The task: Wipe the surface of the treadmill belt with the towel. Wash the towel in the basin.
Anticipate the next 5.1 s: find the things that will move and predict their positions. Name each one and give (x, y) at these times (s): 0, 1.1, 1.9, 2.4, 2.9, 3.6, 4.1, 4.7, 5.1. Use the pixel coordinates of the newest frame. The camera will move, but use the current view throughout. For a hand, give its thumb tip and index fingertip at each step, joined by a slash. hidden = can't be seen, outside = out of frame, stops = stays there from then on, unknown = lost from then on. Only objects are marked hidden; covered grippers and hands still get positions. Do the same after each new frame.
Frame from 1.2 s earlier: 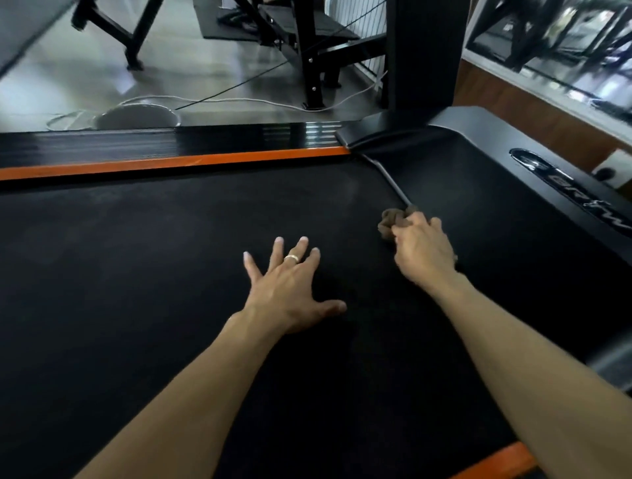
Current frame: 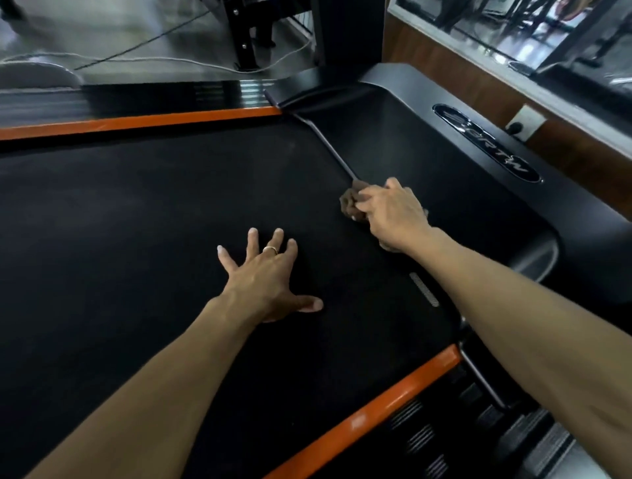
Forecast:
brown towel with white trim: (354, 201) (283, 260) (401, 305) (427, 280) (311, 279) (140, 325) hidden hidden hidden
left hand: (320, 301)/(292, 233) (292, 341)/(237, 271) (290, 369)/(259, 299) (265, 384)/(236, 311) (174, 404)/(131, 326) outside unknown
right hand: (367, 207)/(355, 211) (298, 282)/(285, 284) (379, 340)/(392, 309) (406, 315)/(424, 305) (325, 314)/(308, 285) (159, 385)/(137, 342) unknown

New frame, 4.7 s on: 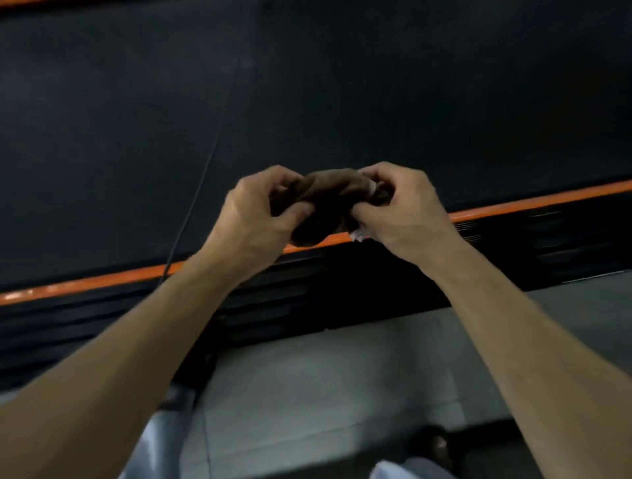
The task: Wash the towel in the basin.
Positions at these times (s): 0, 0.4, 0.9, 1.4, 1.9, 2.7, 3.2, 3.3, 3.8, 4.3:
brown towel with white trim: (330, 201) (209, 217) (84, 240) outside outside outside outside outside outside outside
left hand: (308, 205)/(313, 187) (187, 217)/(190, 202) (62, 246)/(71, 223) outside outside outside outside outside outside outside
right hand: (357, 208)/(348, 187) (226, 218)/(236, 202) (101, 237)/(109, 221) outside outside outside outside outside outside outside

